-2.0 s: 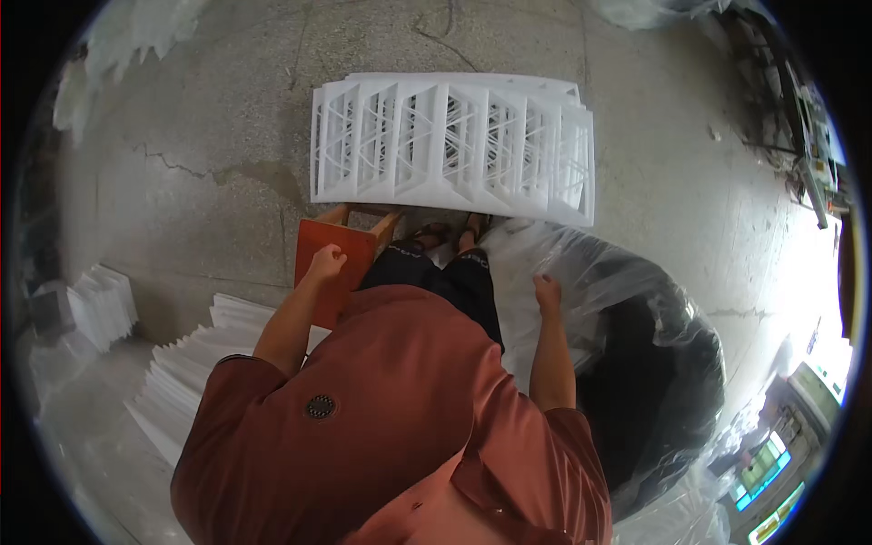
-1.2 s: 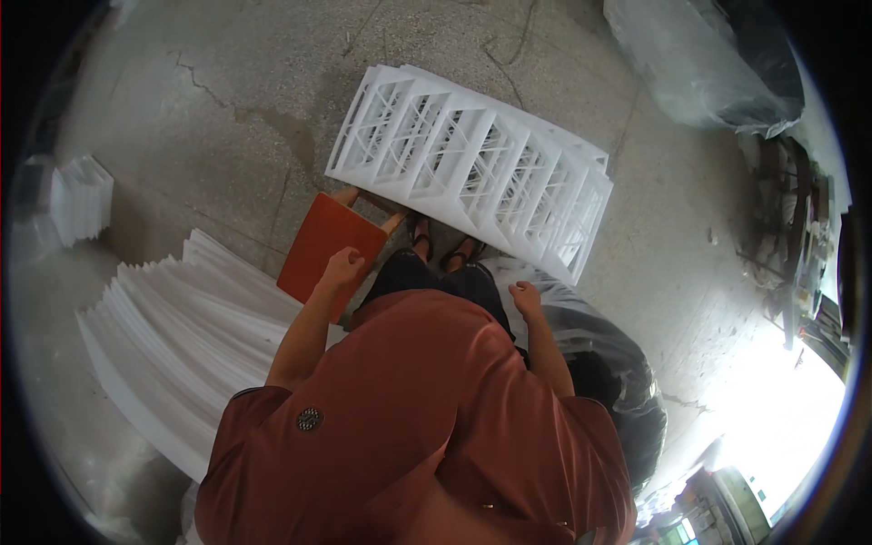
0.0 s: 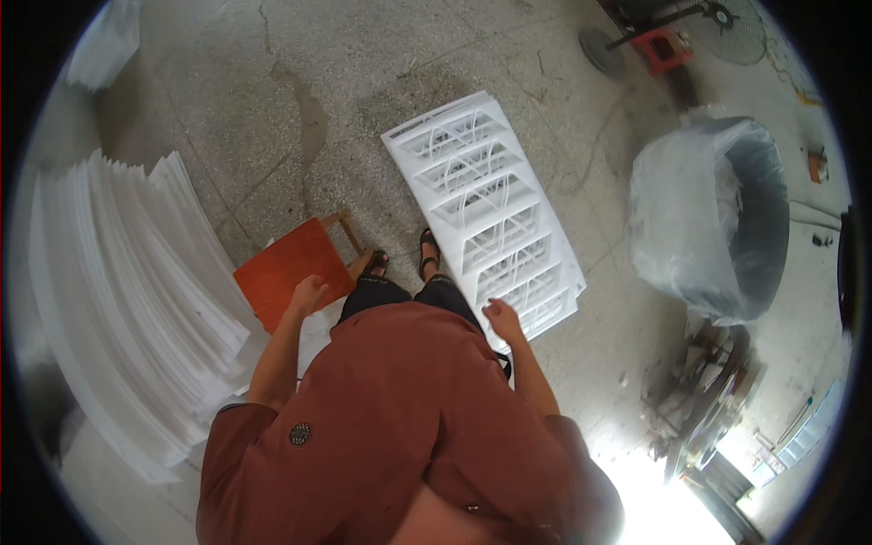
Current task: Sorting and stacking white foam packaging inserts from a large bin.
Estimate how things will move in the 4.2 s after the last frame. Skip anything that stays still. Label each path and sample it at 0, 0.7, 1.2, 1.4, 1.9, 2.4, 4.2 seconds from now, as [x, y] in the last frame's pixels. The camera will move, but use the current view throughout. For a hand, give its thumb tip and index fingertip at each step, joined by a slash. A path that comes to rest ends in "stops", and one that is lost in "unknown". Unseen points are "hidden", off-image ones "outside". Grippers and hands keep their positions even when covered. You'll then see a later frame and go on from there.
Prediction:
left hand: [323, 290]/[318, 286] [388, 299]/[385, 293] [459, 413]/[454, 407] [473, 410]/[469, 402] [481, 422]/[478, 410] [440, 405]/[436, 425] [413, 305]/[418, 308]

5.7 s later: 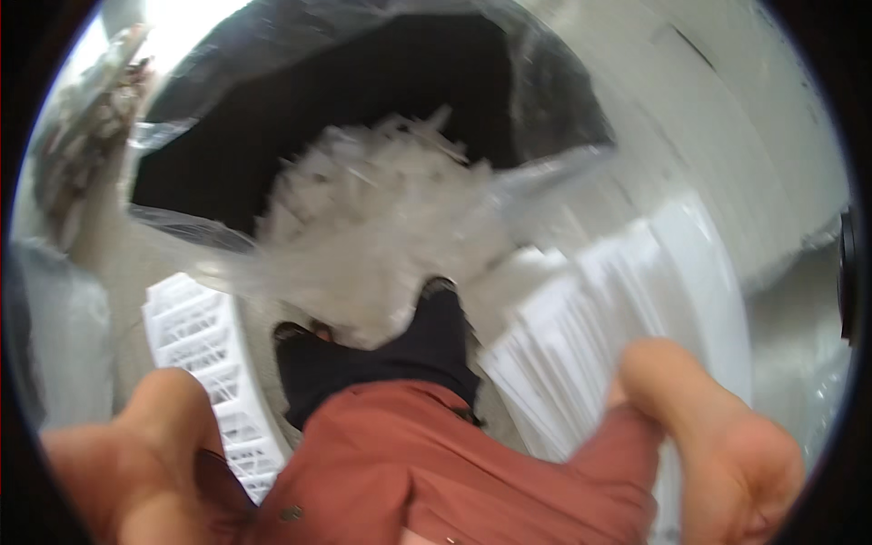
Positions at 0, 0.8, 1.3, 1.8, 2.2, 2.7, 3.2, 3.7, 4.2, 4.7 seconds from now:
large white die-cut foam sheet: hidden hidden [707, 330] [733, 336] [730, 337] [735, 345] [673, 322] [587, 275] [336, 181] [274, 226]

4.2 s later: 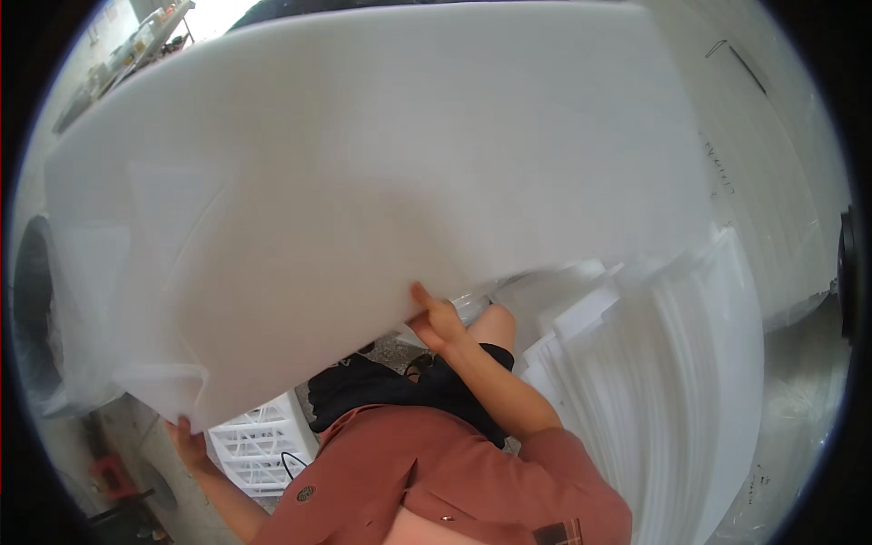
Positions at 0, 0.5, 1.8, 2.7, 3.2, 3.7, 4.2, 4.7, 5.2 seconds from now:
large white die-cut foam sheet: [381, 184] [315, 224] [330, 246] [353, 273] [342, 246] [353, 246] [388, 243] [325, 257] [296, 290]
triangular white foam offcuts: hidden hidden [395, 272] [378, 222] [290, 281] [309, 281] [322, 174] [528, 173] hidden
left hand: [180, 415]/[168, 390] [261, 407]/[243, 391] [259, 313]/[253, 304] [269, 338]/[259, 312] [278, 330]/[283, 298] [215, 221]/[216, 222] [264, 210]/[268, 188] [139, 251]/[160, 226] [227, 347]/[191, 325]
right hand: [416, 285]/[406, 277] [403, 254]/[407, 261] [397, 292]/[384, 284] [392, 266]/[392, 250] [294, 315]/[285, 267] [331, 311]/[326, 296] [282, 224]/[313, 177] [444, 218]/[436, 232] [371, 334]/[371, 335]

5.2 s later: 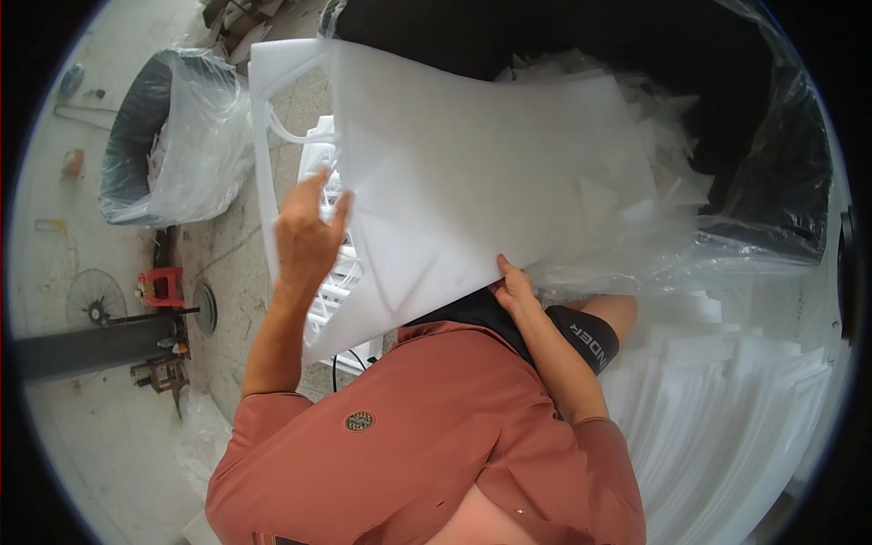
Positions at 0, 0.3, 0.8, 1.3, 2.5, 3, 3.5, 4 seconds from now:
large white die-cut foam sheet: [443, 177] [461, 187] [493, 177] [456, 157] [475, 141] [486, 135] [502, 163] [504, 174]
triangular white foam offcuts: hidden hidden hidden [610, 229] [426, 139] [438, 146] [521, 77] [560, 89]
left hand: [349, 200]/[317, 165] [382, 215]/[382, 212] [406, 198]/[422, 201] [389, 196]/[404, 207] [411, 241]/[419, 193] [400, 72]/[380, 69] [456, 68]/[467, 63] [413, 101]/[423, 66]
right hand: [497, 253]/[495, 254] [517, 255]/[527, 255] [424, 271]/[475, 221] [606, 229]/[606, 221] [442, 185]/[444, 148] [454, 192]/[454, 167] [479, 125]/[523, 82] [554, 120]/[552, 104]

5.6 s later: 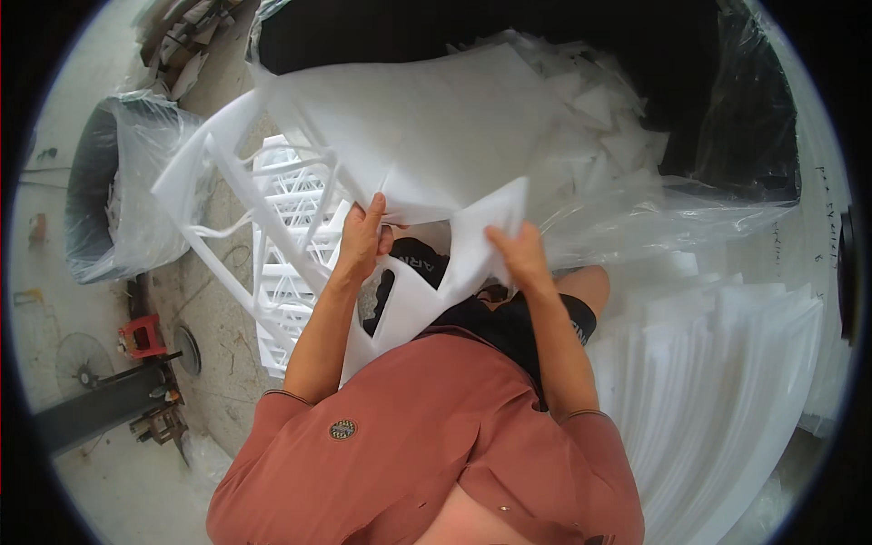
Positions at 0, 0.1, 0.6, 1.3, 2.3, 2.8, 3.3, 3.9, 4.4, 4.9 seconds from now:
large white die-cut foam sheet: [388, 157] [392, 161] [378, 154] [356, 134] [403, 171] [408, 173] [407, 150] [370, 181] [383, 177] [370, 183]
triangular white foam offcuts: [488, 232] [547, 210] [443, 172] [374, 149] [492, 60] [435, 56] [608, 79] hidden hidden hidden
left hand: [379, 197]/[392, 203] [361, 194]/[374, 200] [376, 201]/[383, 187] [375, 236]/[385, 190] [342, 91]/[326, 84] [374, 112]/[387, 71] [271, 131]/[278, 84] [317, 209]/[303, 199] [393, 234]/[394, 215] [370, 268]/[409, 237]
right hand: [488, 228]/[491, 226] [549, 202]/[542, 203] [426, 202]/[465, 157] [374, 202]/[393, 131] [483, 101]/[508, 77] [374, 121]/[476, 51] [638, 100]/[607, 78] [455, 233]/[440, 228] [458, 289]/[464, 286] [422, 284]/[439, 205]

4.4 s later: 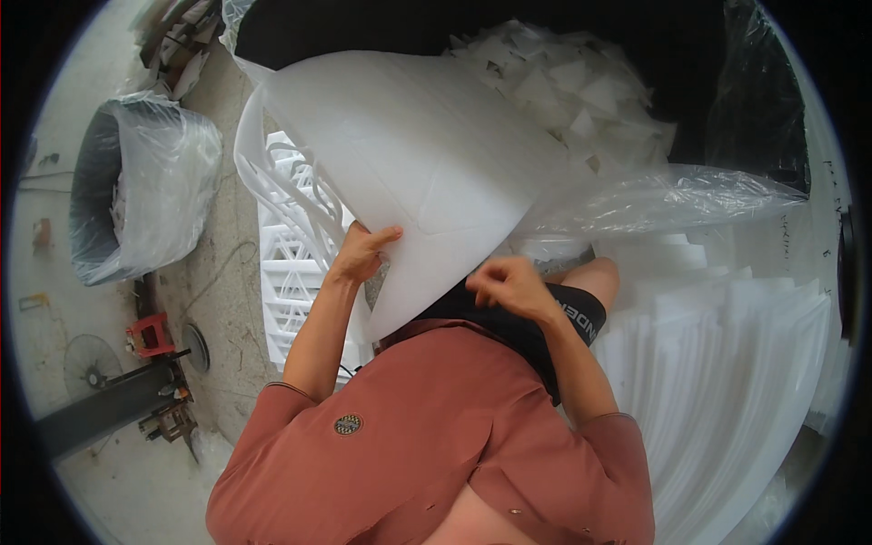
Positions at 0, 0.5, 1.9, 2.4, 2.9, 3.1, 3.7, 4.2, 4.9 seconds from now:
large white die-cut foam sheet: [388, 170] [375, 177] [358, 186] [358, 167] [378, 160] [381, 153] [389, 162] [379, 171] [380, 192]
triangular white foam offcuts: hidden [445, 223] [414, 191] hidden hidden hidden hidden hidden hidden
triangular white foam offcuts: hidden hidden hidden hidden [443, 150] [526, 114] [644, 126] [712, 143] hidden
left hand: [400, 228]/[400, 208] [376, 263]/[416, 231] [362, 189]/[362, 176] [356, 173]/[361, 160] [367, 200]/[394, 176] [346, 209]/[369, 183] [382, 235]/[419, 167] [268, 201]/[281, 159] [403, 275]/[385, 258]
right hand: [466, 284]/[472, 281] [429, 278]/[446, 198] [437, 220]/[431, 168] [456, 167]/[509, 105] [437, 158]/[444, 133] [574, 112]/[559, 106] [411, 153]/[414, 95] [583, 151]/[585, 166] [485, 244]/[471, 233]

